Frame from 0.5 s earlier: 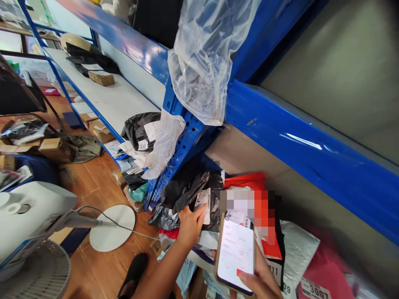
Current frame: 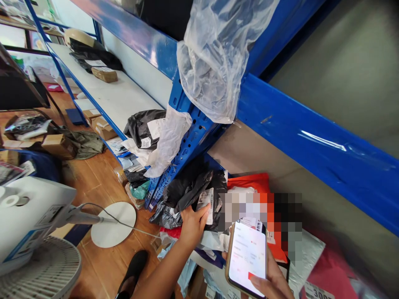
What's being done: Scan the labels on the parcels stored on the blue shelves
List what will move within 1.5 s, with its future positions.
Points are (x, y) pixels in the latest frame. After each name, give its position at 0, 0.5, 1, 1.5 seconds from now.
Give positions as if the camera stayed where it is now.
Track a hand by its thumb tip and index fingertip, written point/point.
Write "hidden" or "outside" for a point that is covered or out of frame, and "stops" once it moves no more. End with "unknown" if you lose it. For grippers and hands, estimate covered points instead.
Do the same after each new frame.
smartphone: (243, 258) (244, 261) (223, 247) (213, 242)
black parcel with white edge: (214, 202) (211, 200) (215, 187) (215, 187)
left hand: (204, 212)/(208, 203) (189, 215)/(194, 204) (211, 215)/(212, 208) (198, 211)/(190, 192)

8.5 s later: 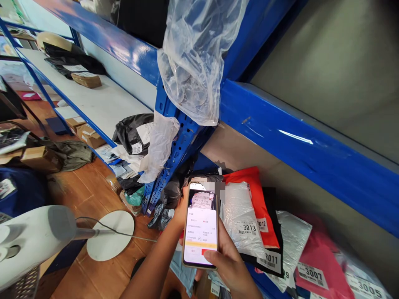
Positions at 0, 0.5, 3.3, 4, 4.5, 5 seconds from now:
smartphone: (201, 226) (231, 244) (198, 223) (197, 225) (193, 231) (210, 238)
dark gray plastic parcel: (172, 191) (172, 191) hidden hidden hidden (181, 195)
right hand: (203, 252)/(205, 209) (246, 272)/(230, 225) (199, 233)/(199, 204) (201, 227)/(199, 205) (197, 261)/(197, 211) (221, 277)/(210, 218)

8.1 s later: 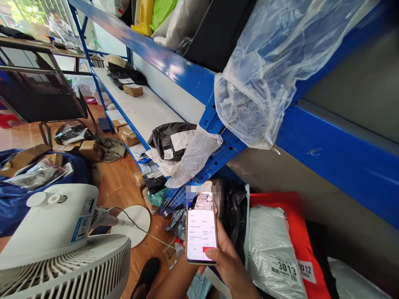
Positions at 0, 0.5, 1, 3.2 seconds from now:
smartphone: (201, 226) (213, 234) (246, 243) hidden
dark gray plastic parcel: (218, 199) (216, 204) (214, 208) outside
right hand: (205, 248)/(206, 209) (214, 257)/(216, 216) (250, 263)/(246, 226) unknown

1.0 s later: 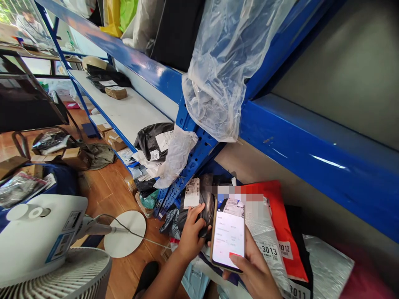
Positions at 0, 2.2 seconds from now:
dark gray plastic parcel: (201, 203) outside

